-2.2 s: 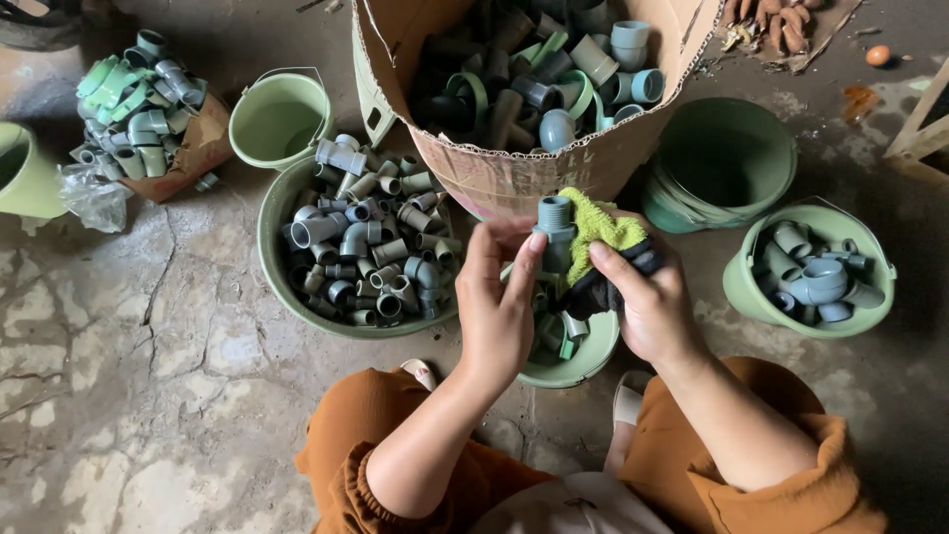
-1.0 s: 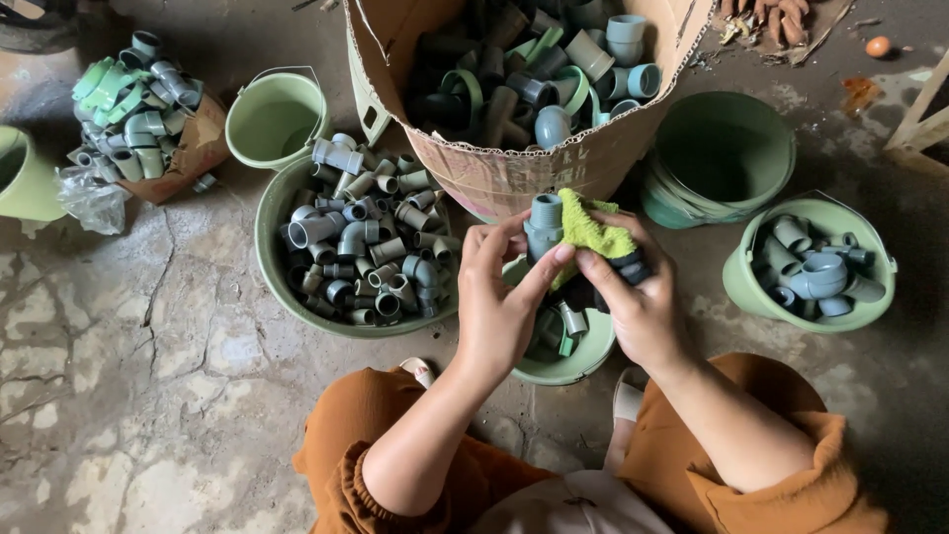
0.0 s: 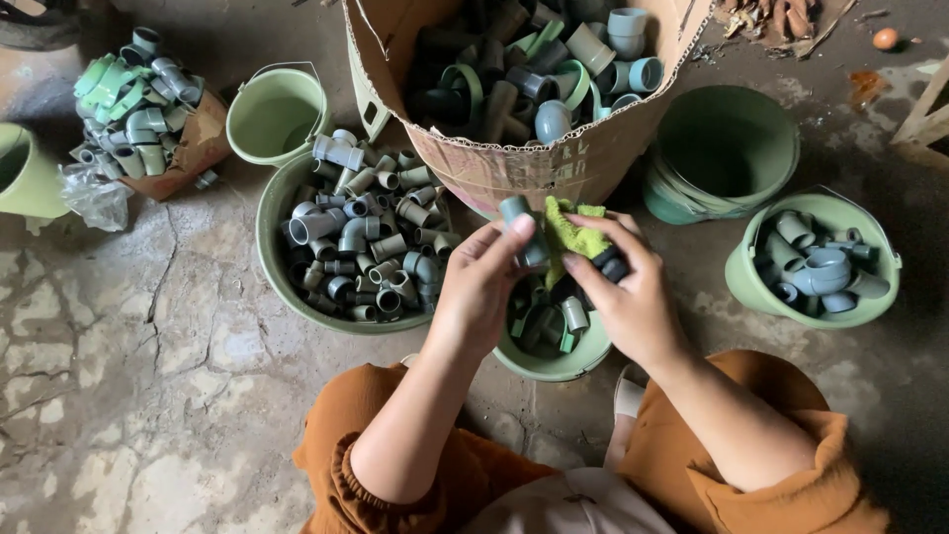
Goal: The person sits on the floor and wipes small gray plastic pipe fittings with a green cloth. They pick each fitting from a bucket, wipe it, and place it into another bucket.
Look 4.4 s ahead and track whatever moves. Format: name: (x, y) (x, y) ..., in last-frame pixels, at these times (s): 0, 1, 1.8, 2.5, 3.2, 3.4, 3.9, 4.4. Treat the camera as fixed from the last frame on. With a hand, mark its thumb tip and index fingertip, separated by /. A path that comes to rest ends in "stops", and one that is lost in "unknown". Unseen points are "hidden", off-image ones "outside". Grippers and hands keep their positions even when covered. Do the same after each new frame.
green and dark gray cloth: (581, 240) (593, 245) (565, 273) (619, 223) (616, 234) (677, 202) (706, 180) (725, 170)
blue-gray threaded pipe adapter: (523, 233) (542, 247) (525, 239) (571, 266) (533, 265) (523, 190) (512, 110) hidden
left hand: (531, 224)/(536, 227) (573, 280)/(548, 229) (513, 247)/(507, 206) (574, 281)/(567, 232) (552, 258)/(525, 234) (536, 341)/(532, 310) (511, 82)/(509, 88) (656, 139)/(660, 166)
right hand: (564, 259)/(568, 223) (596, 260)/(575, 230) (558, 290)/(543, 281) (614, 242)/(606, 204) (619, 255)/(604, 229) (668, 210)/(669, 175) (692, 171)/(712, 152) (730, 159)/(741, 150)

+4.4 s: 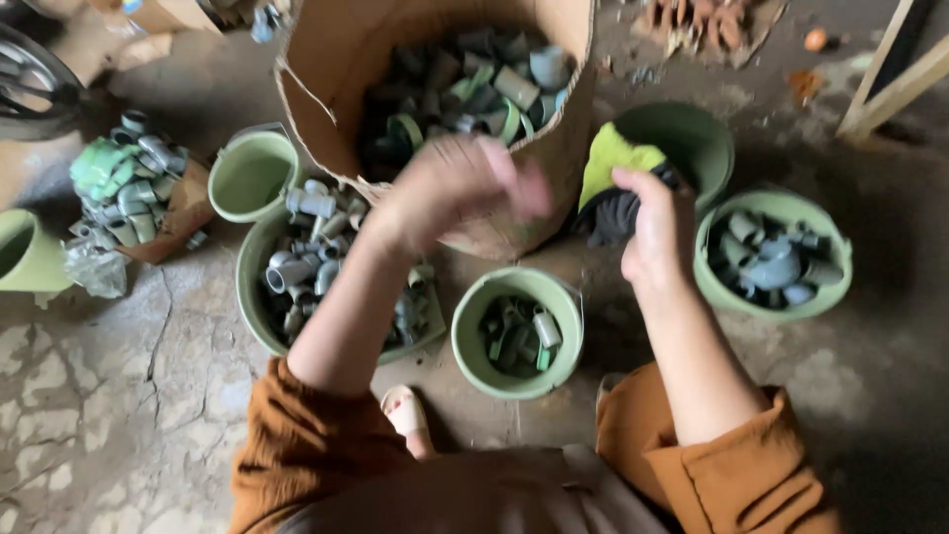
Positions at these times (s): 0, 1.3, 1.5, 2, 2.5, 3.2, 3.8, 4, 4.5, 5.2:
green and dark gray cloth: (617, 182) (601, 190) (583, 203) (490, 257) (503, 249) (461, 287) (490, 268) (502, 269) (465, 286) (483, 279)
small gray-green pipe fitting: hidden (515, 271) (521, 257) (456, 279) (414, 283) (407, 257) (446, 265) (459, 268) (438, 259) (444, 265)
left hand: (515, 166)/(533, 188) (534, 276)/(508, 256) (548, 267)/(508, 241) (479, 291)/(445, 258) (447, 301)/(421, 258) (417, 261)/(412, 235) (463, 287)/(436, 247) (469, 290)/(451, 253) (447, 278)/(438, 236) (453, 285)/(446, 251)
right hand: (618, 172)/(629, 163) (576, 171)/(614, 168) (555, 188)/(594, 181) (501, 269)/(468, 252) (505, 260)/(499, 231) (471, 306)/(437, 284) (495, 285)/(472, 249) (493, 282)/(488, 244) (475, 301)/(431, 272) (490, 286)/(452, 264)

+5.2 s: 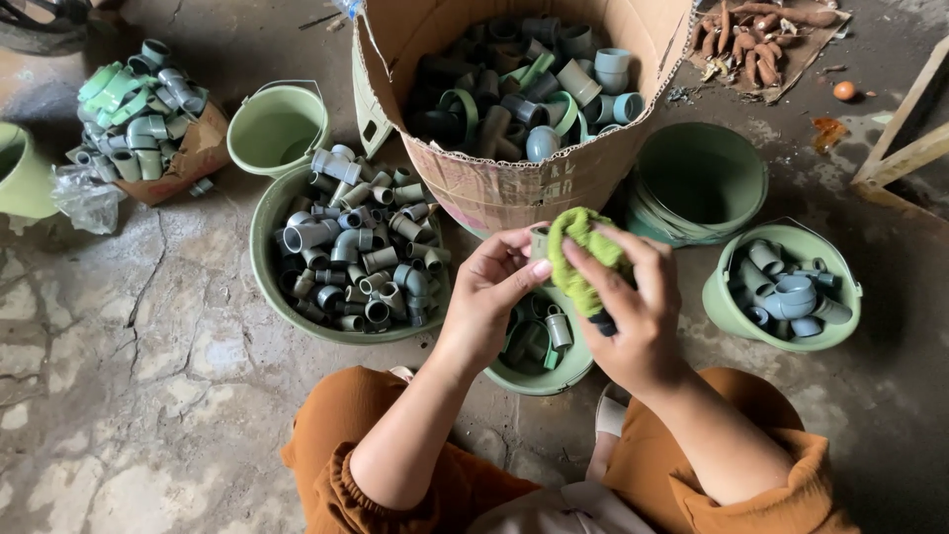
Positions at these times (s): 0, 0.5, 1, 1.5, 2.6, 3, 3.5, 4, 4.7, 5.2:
green and dark gray cloth: (586, 263) (580, 257) (581, 255) (577, 255) (548, 260) (562, 238) (580, 294) (569, 310) (585, 383) (585, 369)
small gray-green pipe fitting: (541, 243) (537, 246) (536, 250) (533, 251) (511, 258) (493, 227) (541, 326) hidden hidden hidden
left hand: (552, 265)/(542, 230) (556, 274)/(537, 237) (565, 272)/(542, 237) (551, 269)/(529, 230) (517, 262)/(529, 261) (511, 244)/(493, 199) (565, 361)/(568, 333) (578, 228)/(564, 249) (508, 324)/(513, 318) (505, 339)/(508, 342)
right hand: (584, 272)/(563, 242) (577, 280)/(566, 231) (575, 277)/(572, 231) (575, 277)/(564, 232) (554, 285)/(538, 254) (575, 270)/(568, 257) (596, 317)/(583, 309) (602, 328)/(567, 316) (615, 393)/(583, 386) (617, 395)/(598, 380)

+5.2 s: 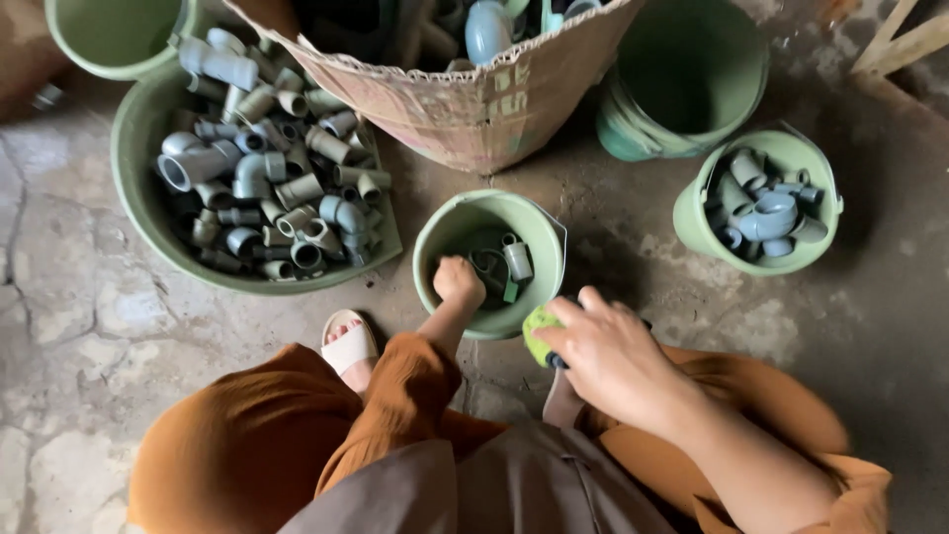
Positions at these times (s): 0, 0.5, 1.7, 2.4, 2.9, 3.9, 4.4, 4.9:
green and dark gray cloth: (543, 337) (534, 287) (543, 262) (500, 257) (499, 257) (513, 286) (531, 252) (526, 217)
large blue-gray pipe elbow: hidden hidden (489, 257) (474, 267) (415, 241) (419, 253) (490, 311) (473, 280)
left hand: (461, 275)/(464, 277) (489, 289)/(470, 272) (509, 264)/(491, 277) (497, 296)/(454, 235) (453, 286)/(434, 215) (481, 311)/(417, 211) (493, 369)/(467, 215) (481, 323)/(434, 205)
right hand: (578, 365)/(558, 349) (564, 315)/(539, 294) (559, 292)/(542, 272) (484, 288)/(471, 249) (515, 286)/(465, 270) (486, 313)/(472, 294) (537, 286)/(520, 258) (518, 253)/(503, 222)

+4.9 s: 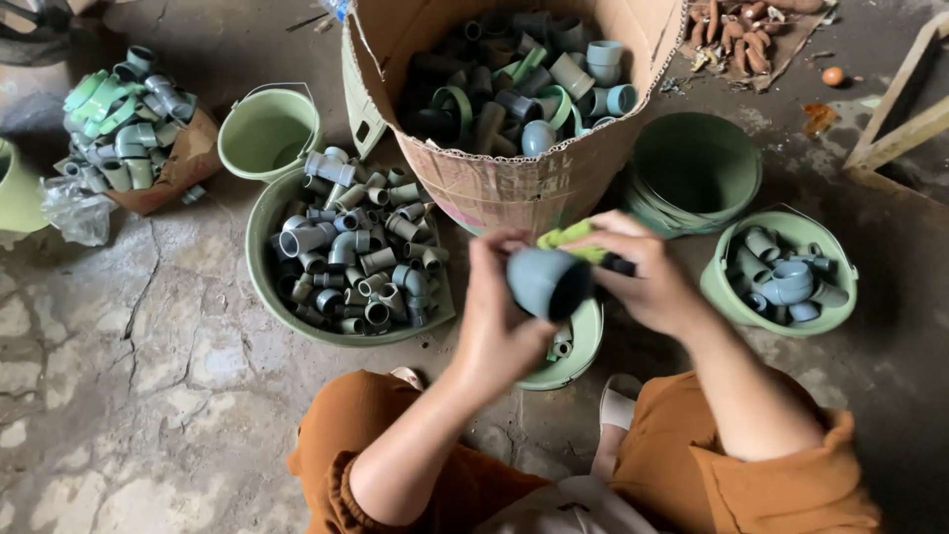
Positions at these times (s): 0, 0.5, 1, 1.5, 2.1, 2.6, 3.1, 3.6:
green and dark gray cloth: (581, 243) (566, 280) (600, 247) (615, 239) (602, 245) (586, 243) (592, 259) (616, 241)
large blue-gray pipe elbow: (546, 282) (488, 248) (524, 242) (553, 254) (542, 240) (525, 249) (530, 245) (566, 257)
left hand: (550, 317)/(521, 229) (540, 260)/(492, 225) (553, 267)/(493, 205) (548, 260)/(551, 230) (519, 233)/(515, 217) (563, 255)/(536, 230) (545, 255)/(522, 231) (555, 275)/(561, 256)
right hand: (576, 269)/(564, 249) (562, 307)/(548, 284) (586, 256)/(581, 220) (608, 252)/(599, 217) (594, 248)/(595, 216) (572, 262)/(570, 232) (568, 270)/(571, 247) (595, 263)/(590, 232)

